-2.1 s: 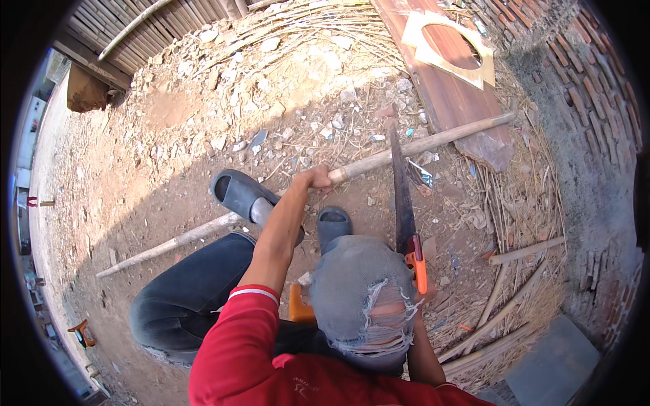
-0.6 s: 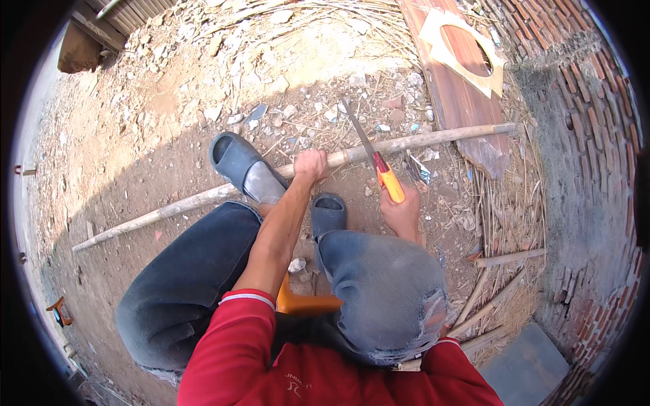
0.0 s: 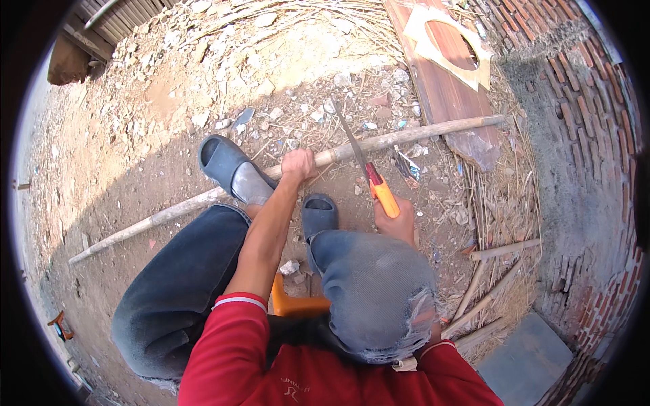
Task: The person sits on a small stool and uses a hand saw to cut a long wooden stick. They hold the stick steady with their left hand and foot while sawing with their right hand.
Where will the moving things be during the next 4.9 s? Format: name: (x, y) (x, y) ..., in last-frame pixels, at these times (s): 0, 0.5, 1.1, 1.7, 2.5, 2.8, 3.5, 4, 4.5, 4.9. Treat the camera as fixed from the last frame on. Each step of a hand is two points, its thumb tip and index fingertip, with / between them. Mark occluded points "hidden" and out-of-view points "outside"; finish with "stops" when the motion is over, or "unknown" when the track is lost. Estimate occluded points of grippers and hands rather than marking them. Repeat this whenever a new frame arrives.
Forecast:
long wooden stick: (303, 162) (298, 169) (294, 159) (293, 158) (294, 171) (297, 175) stops
hand saw with orange handle: (368, 168) (369, 242) (413, 215) (386, 212) (377, 210) (380, 207) (368, 196) (384, 244) (378, 244) (353, 164)
left hand: (303, 162)/(301, 160) (303, 166)/(300, 164) (300, 162)/(298, 154) (301, 168)/(299, 158) (304, 171)/(296, 166) (303, 170)/(300, 173) (306, 176)/(303, 172) (302, 175)/(299, 173) (303, 174)/(300, 175) (299, 172)/(296, 171)
right hand: (373, 206)/(375, 207) (416, 284)/(416, 279) (427, 277)/(428, 278) (400, 272)/(402, 265) (399, 276)/(403, 268) (398, 267)/(402, 256) (381, 239)/(386, 236) (393, 288)/(393, 280) (390, 289)/(388, 280) (364, 206)/(367, 204)

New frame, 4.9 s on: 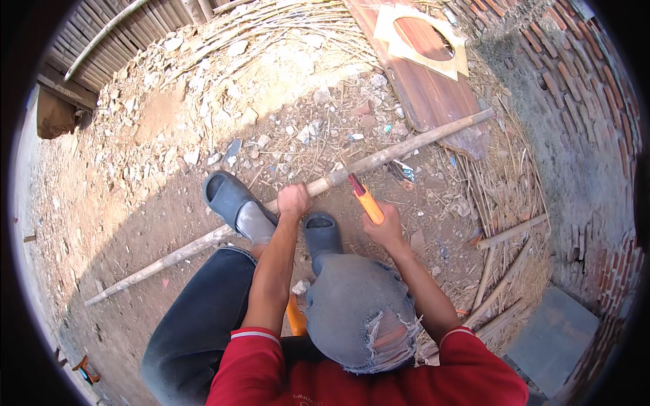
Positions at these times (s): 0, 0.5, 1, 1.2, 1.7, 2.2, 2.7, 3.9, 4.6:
hand saw with orange handle: (351, 178) (350, 160) (342, 160) (377, 232) (357, 195) (355, 188) (345, 163) (380, 235) (357, 168)
right hand: (368, 217)/(371, 215) (365, 201)/(369, 204) (355, 204)/(359, 204) (389, 277)/(388, 271) (378, 249)/(380, 249) (374, 237)/(376, 234) (359, 204)/(365, 205) (392, 282)/(390, 269) (379, 201)/(381, 202)

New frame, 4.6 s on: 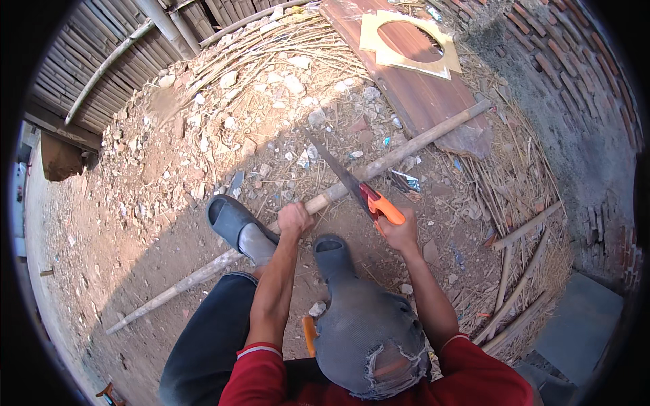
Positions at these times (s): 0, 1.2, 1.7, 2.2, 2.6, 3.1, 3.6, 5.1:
hand saw with orange handle: (355, 188) (369, 214) (375, 232) (354, 192) (361, 201) (351, 182) (364, 215) (357, 188)
left hand: (305, 214)/(302, 208) (319, 220)/(302, 215) (309, 215)/(303, 209) (305, 211)/(301, 205) (310, 218)/(307, 213) (308, 218)/(305, 214) stops
right hand: (381, 218)/(384, 219) (389, 255)/(392, 258) (400, 282)/(401, 279) (373, 207)/(375, 210) (381, 244)/(380, 241) (376, 220)/(379, 214) (388, 259)/(392, 255) (380, 232)/(379, 230)

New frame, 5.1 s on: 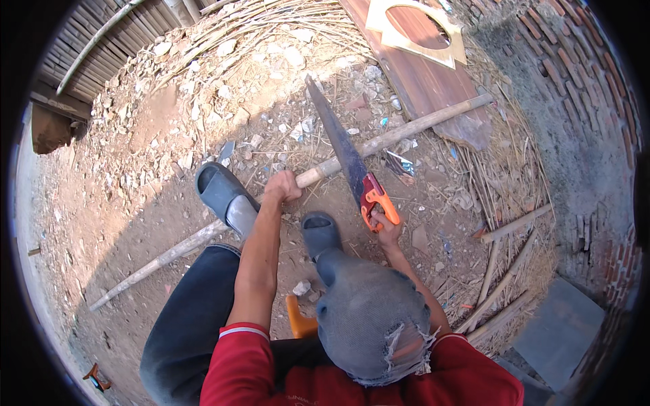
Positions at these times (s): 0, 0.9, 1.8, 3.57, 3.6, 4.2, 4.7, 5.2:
long wooden stick: (288, 186) (292, 193) (282, 180) (278, 174) (278, 176) (279, 176) (281, 179) (288, 185)
hand saw with orange handle: (352, 165) (374, 220) (362, 201) (397, 204) (398, 199) (355, 192) (376, 223) (346, 173)
left hand: (296, 189)/(295, 184) (299, 194)/(295, 190) (288, 184)/(283, 178) (283, 180)/(282, 172) (283, 181)/(282, 173) (285, 179)/(284, 172) (290, 183)/(288, 177) (293, 188)/(290, 183)
right hand: (372, 213)/(371, 211) (396, 266)/(398, 262) (378, 252)/(384, 243) (391, 253)/(395, 243) (393, 251)/(397, 240) (367, 239)/(373, 236) (388, 261)/(387, 254) (363, 220)/(365, 220)

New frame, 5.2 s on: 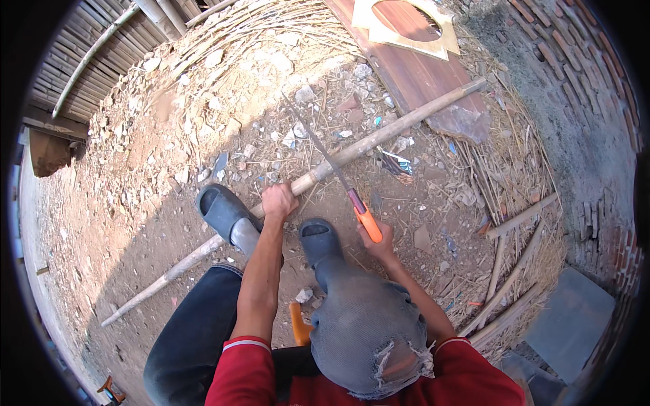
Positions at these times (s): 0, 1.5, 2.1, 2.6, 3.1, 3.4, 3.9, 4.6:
long wooden stick: (284, 193) (285, 187) (283, 192) (286, 202) (286, 198) (284, 200) (274, 199) (272, 205)
hand saw with orange handle: (340, 178) (402, 203) (373, 201) (375, 205) (368, 210) (361, 209) (367, 221) (368, 220)
left hand: (290, 195)/(286, 190) (298, 192)/(292, 178) (294, 194)/(286, 185) (298, 202)/(291, 195) (300, 199)/(294, 192) (295, 200)/(289, 194) (292, 202)/(283, 192) (277, 207)/(269, 205)
right hand: (361, 225)/(363, 225) (415, 258)/(415, 256) (395, 260)/(398, 256) (403, 272)/(406, 268) (401, 282)/(405, 280) (388, 270)/(393, 271) (383, 269)/(386, 271) (381, 265)/(384, 265)

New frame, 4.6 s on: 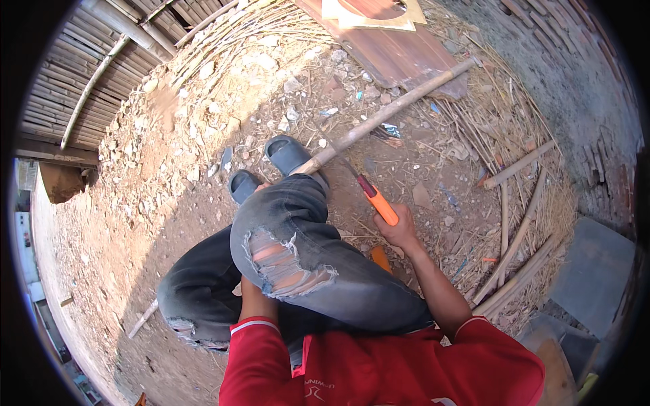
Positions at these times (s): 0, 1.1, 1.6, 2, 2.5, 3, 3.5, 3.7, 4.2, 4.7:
long wooden stick: (276, 187) (289, 187) (285, 186) (290, 181) (287, 180) (282, 187) (283, 189) stops
hand saw with orange handle: (357, 176) (363, 175) (356, 173) (361, 169) (354, 180) (369, 170) (338, 147) (370, 180) (369, 186) (368, 187)
left hand: (280, 187)/(274, 187) (284, 186)/(278, 188) (289, 181)/(286, 184) (291, 179)/(289, 181) (286, 171)/(280, 184) (282, 172)/(279, 187) stops
right hand: (376, 215)/(380, 216) (387, 215)/(391, 216) (385, 213)/(393, 216) (393, 204)/(399, 208) (376, 221)/(385, 225) (405, 201)/(409, 204) (368, 178)/(375, 181) (400, 216)/(401, 220) (394, 222)/(398, 226) (390, 226)/(392, 228)

